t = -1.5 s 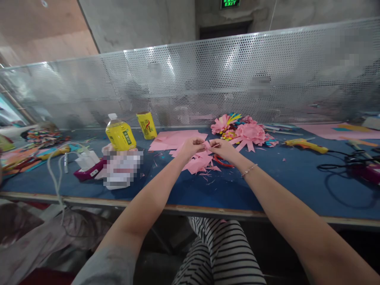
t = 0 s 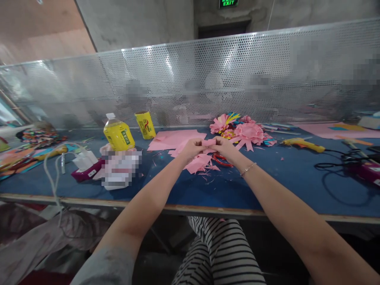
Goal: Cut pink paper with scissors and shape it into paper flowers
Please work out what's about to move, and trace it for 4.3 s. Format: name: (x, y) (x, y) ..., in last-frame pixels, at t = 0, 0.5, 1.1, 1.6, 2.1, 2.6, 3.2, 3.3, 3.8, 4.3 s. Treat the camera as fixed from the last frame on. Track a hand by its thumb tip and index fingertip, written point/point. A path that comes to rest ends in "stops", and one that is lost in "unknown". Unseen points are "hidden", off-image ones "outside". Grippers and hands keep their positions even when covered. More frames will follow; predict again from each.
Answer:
left hand: (209, 149)/(207, 146) (206, 147)/(207, 144) (202, 145)/(209, 143) (201, 145)/(208, 144) (204, 142)/(206, 140) (210, 144)/(209, 143) (210, 145)/(208, 144) (210, 145)/(208, 145) (208, 144)/(206, 143) (207, 144)/(205, 143)
right hand: (210, 147)/(212, 145) (212, 146)/(213, 143) (213, 138)/(213, 141) (209, 141)/(212, 142) stops

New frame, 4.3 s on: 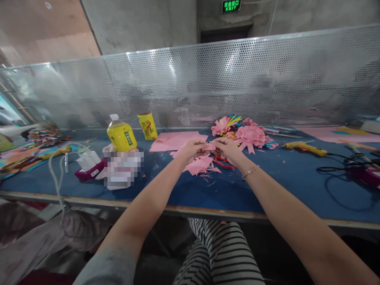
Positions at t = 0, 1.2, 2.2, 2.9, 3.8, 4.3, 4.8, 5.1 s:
right hand: (211, 143)/(212, 144) (211, 147)/(212, 148) (212, 146)/(212, 148) (215, 145)/(216, 148) (208, 149)/(213, 153) (214, 146)/(213, 146) (216, 146)/(211, 143) (218, 145)/(212, 140)

